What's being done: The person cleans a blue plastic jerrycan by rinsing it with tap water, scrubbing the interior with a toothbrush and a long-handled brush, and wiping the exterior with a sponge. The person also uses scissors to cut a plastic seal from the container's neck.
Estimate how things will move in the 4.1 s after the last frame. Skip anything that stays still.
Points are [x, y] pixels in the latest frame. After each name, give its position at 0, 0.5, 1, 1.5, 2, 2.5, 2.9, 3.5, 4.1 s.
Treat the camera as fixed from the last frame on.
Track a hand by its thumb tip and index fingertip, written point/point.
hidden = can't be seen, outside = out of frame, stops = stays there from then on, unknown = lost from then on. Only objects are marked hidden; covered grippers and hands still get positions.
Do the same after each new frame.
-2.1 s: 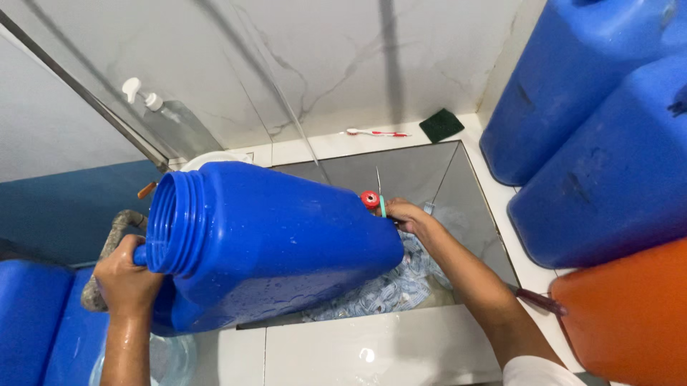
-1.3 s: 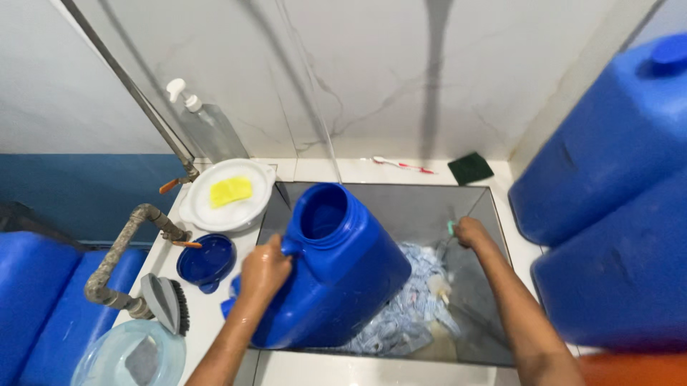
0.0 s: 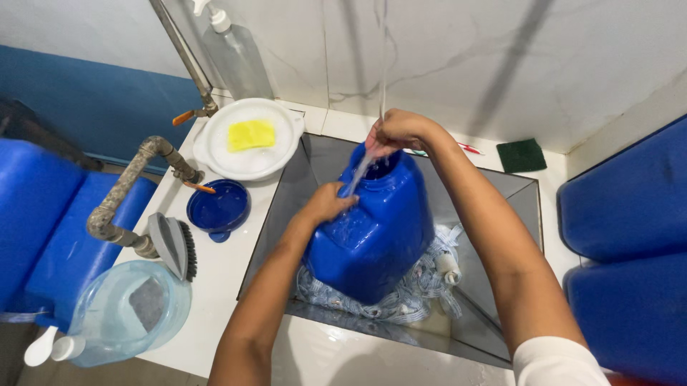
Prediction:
blue plastic jerrycan with open neck: [370, 227] [386, 218] [378, 226] [438, 232] [444, 231] [444, 242] [443, 239] stops
red and white toothbrush: [462, 146] [462, 146] [457, 141] [468, 251] [473, 272] [465, 282] [469, 283] [474, 273] [473, 275]
left hand: [358, 199]/[349, 199] [379, 198]/[367, 185] [369, 205]/[352, 207] [465, 216]/[447, 205] [473, 225]/[458, 208] [478, 230]/[462, 213] [480, 227]/[463, 211] [478, 220]/[462, 204] [480, 219]/[462, 205]
right hand: [378, 145]/[370, 146] [389, 123]/[382, 124] [462, 158]/[460, 155] [466, 289]/[465, 256] [462, 303]/[469, 270] [455, 305]/[465, 274] [458, 301]/[466, 269] [463, 302]/[471, 268] [456, 294]/[468, 262]

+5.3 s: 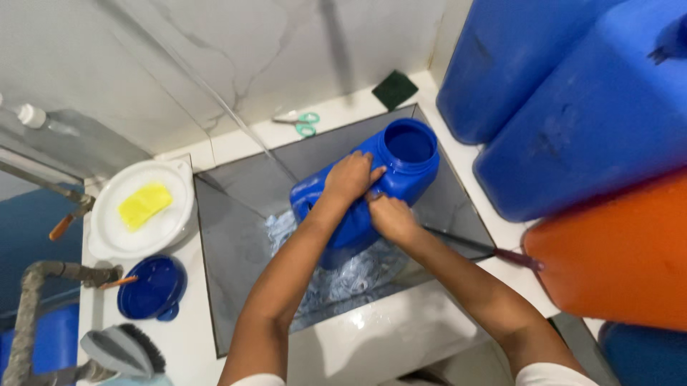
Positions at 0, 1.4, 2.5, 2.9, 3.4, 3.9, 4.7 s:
blue plastic jerrycan with open neck: [365, 193] [350, 201] [303, 240] [295, 232] [324, 218] [296, 239] [240, 228]
red and white toothbrush: [378, 199] [367, 215] [355, 123] [346, 122] stops
left hand: [381, 170]/[364, 164] [361, 175]/[344, 172] [267, 221]/[261, 234] [272, 215]/[262, 214] [317, 193]/[299, 175] [270, 211]/[282, 223] [196, 344]/[230, 325]
right hand: [380, 219]/[371, 204] [391, 248]/[375, 218] [305, 128]/[294, 115] [253, 152]/[251, 164] [254, 147]/[249, 153] [276, 221]/[247, 193] [141, 88]/[159, 61]

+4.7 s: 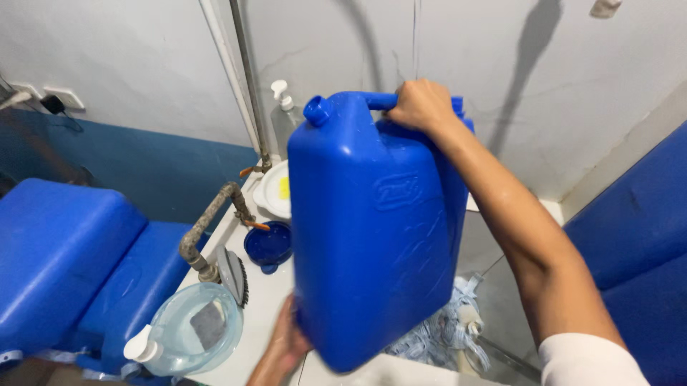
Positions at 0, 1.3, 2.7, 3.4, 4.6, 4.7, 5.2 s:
blue plastic jerrycan with open neck: [376, 225] [440, 229] [395, 274] [388, 266] [387, 274] [386, 272] [380, 267]
left hand: [289, 293]/[310, 298] [385, 149]/[392, 141] [386, 256]/[376, 251] [372, 251]/[365, 242] [385, 258]/[371, 252] [378, 256]/[366, 249] [360, 246]/[356, 239]
right hand: [386, 111]/[402, 102] [454, 265]/[449, 261] [380, 208]/[385, 214] [374, 228]/[382, 237] [384, 187]/[389, 191] [382, 186]/[384, 193] [380, 234]/[401, 225]

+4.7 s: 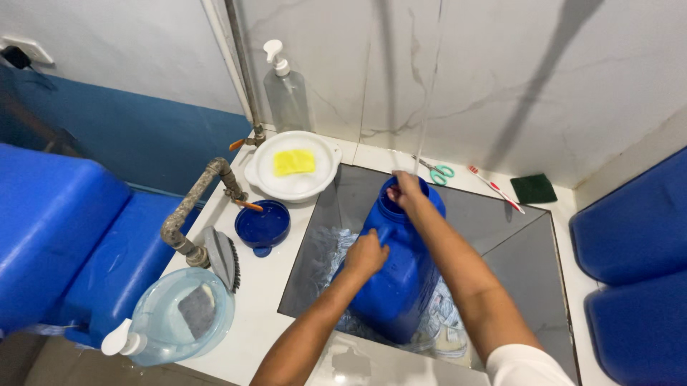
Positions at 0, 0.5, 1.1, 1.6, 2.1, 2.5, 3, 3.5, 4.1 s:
blue plastic jerrycan with open neck: [395, 263] [388, 257] [399, 247] [395, 258] [401, 252] [400, 257] [415, 261] [446, 267] [444, 273]
long-handled brush with white head and dark red grip: [512, 346] [512, 346] [512, 346] [512, 346] [512, 346] [531, 347] outside [628, 312] [544, 304]
left hand: [387, 245]/[374, 237] [367, 234]/[364, 225] [387, 212]/[376, 200] [388, 214]/[377, 226] [387, 227]/[368, 218] [391, 220]/[373, 215] [430, 234]/[414, 225] [471, 261]/[463, 242] [437, 268]/[439, 258]
right hand: [393, 168]/[394, 175] [390, 223]/[412, 212] [406, 156]/[401, 163] [399, 220]/[394, 191] [504, 302]/[519, 293] [564, 370]/[561, 362] outside unknown

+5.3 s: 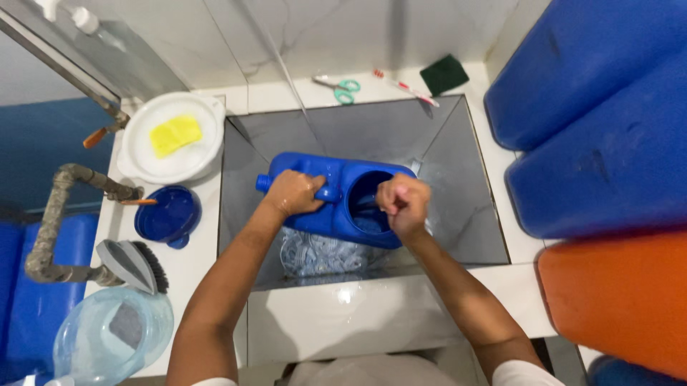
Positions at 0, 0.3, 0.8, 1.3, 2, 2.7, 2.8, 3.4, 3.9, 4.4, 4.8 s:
blue plastic jerrycan with open neck: [338, 200] [335, 198] [327, 193] [327, 198] [346, 199] [334, 195] [337, 195] [346, 192] [317, 200] [328, 213] [250, 152]
long-handled brush with white head and dark red grip: [378, 202] [400, 188] [360, 193] [348, 199] [364, 170] [455, 92] [445, 102] [610, 15] [416, 218] [406, 246] [394, 283]
left hand: [323, 200]/[319, 189] [323, 190]/[315, 183] [316, 190]/[306, 182] [312, 183]/[303, 179] [340, 179]/[336, 176] [324, 181]/[319, 175] [327, 181]/[322, 174] [339, 163]/[339, 162] [301, 170]/[299, 186] [322, 187]/[323, 181] [234, 228]/[257, 225]
right hand: [415, 179]/[408, 197] [492, 162]/[470, 181] [439, 142]/[419, 156] [385, 125]/[381, 150] [419, 75]/[414, 104] outside outside unknown

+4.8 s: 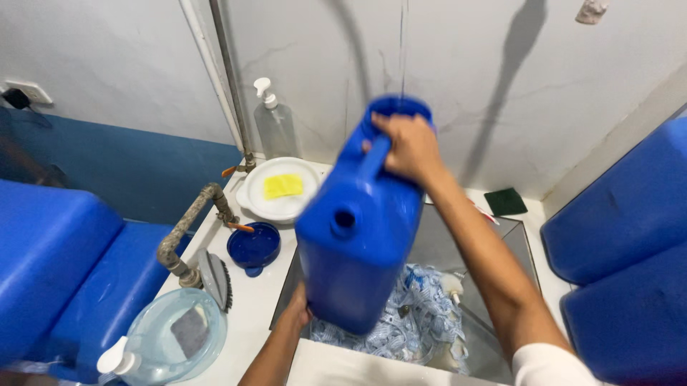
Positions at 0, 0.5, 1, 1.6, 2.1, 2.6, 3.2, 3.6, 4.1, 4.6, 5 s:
blue plastic jerrycan with open neck: [363, 214] [440, 227] [511, 240] [489, 239] [492, 232] [493, 235] [479, 191] [509, 189] [422, 258] [442, 280] [450, 277]
long-handled brush with white head and dark red grip: [499, 335] [508, 367] stops
small blue cap: [253, 270] [253, 270] [253, 270] [253, 270] [253, 270] [253, 270] [253, 270] [253, 270] [267, 263] [282, 256] [398, 205]
left hand: [310, 274]/[325, 279] [308, 179]/[323, 183] [246, 213]/[238, 212] [228, 192]/[230, 195] [239, 196]/[225, 194] [250, 209]/[228, 199] [329, 219]/[319, 206] [356, 229]/[339, 215] [275, 263]/[253, 242] [303, 253]/[299, 240] [397, 190]/[400, 190]
right hand: [369, 155]/[376, 127] [434, 251]/[429, 240] [433, 268]/[428, 254] [431, 268]/[427, 254] [429, 267]/[424, 252] [429, 269]/[425, 253] [426, 253]/[421, 235] [462, 251]/[459, 232] [489, 246]/[493, 229] [449, 255]/[452, 232] [435, 265]/[447, 249]

